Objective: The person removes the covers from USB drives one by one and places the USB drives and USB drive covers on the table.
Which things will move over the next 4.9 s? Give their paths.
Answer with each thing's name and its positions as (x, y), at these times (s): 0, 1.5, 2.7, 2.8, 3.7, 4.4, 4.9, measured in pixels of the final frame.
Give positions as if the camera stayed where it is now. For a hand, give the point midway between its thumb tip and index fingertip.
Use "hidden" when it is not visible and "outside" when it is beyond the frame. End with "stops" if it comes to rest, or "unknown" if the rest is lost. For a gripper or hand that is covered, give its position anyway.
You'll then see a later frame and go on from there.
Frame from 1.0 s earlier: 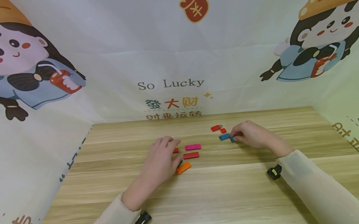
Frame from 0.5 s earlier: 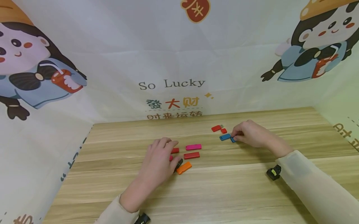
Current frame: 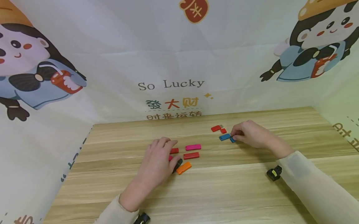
pink USB drive: (192, 147) (192, 147) (194, 146) (194, 147) (194, 144) (196, 146) (200, 150)
left hand: (175, 146) (182, 139) (188, 145) (189, 145) (189, 145) (191, 145) (194, 148)
right hand: (224, 137) (211, 145) (211, 150) (211, 150) (211, 148) (208, 143) (204, 144)

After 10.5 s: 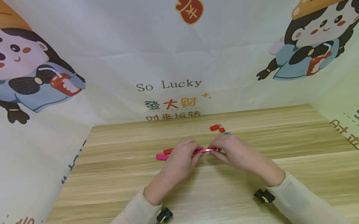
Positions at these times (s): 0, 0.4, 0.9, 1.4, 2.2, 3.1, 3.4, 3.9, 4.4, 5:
pink USB drive: (201, 151) (201, 149) (199, 146) (203, 144) (215, 139) (227, 139) (230, 140) (234, 143) stops
pink USB drive cover: (213, 149) (217, 148) (223, 148) (232, 146) (241, 145) (246, 145) stops
left hand: (198, 149) (197, 148) (196, 145) (200, 142) (208, 136) (220, 136) (222, 137) (226, 140) stops
right hand: (203, 150) (208, 148) (213, 148) (221, 147) (230, 145) (235, 145) stops

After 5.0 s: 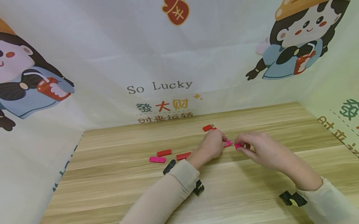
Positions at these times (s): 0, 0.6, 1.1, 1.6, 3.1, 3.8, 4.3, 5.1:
left hand: (220, 141) (218, 140) (210, 140) (202, 142) (179, 142) (168, 139) (162, 140) (162, 150)
right hand: (228, 146) (228, 146) (227, 145) (226, 145) (225, 143) (218, 144) (212, 143) (198, 146)

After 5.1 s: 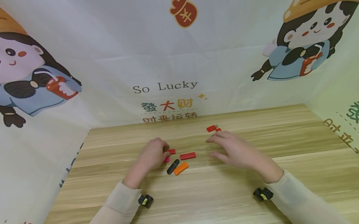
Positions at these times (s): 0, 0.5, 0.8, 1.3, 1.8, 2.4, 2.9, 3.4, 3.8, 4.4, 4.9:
red USB drive with cover: (171, 152) (171, 151) (170, 150) (173, 148) (181, 143) (192, 140) (200, 140) stops
left hand: (166, 149) (166, 149) (166, 149) (169, 148) (175, 143) (187, 140) (194, 139) (195, 139) stops
right hand: (202, 146) (200, 146) (200, 147) (200, 145) (199, 142) (197, 139) (196, 138) (196, 140) stops

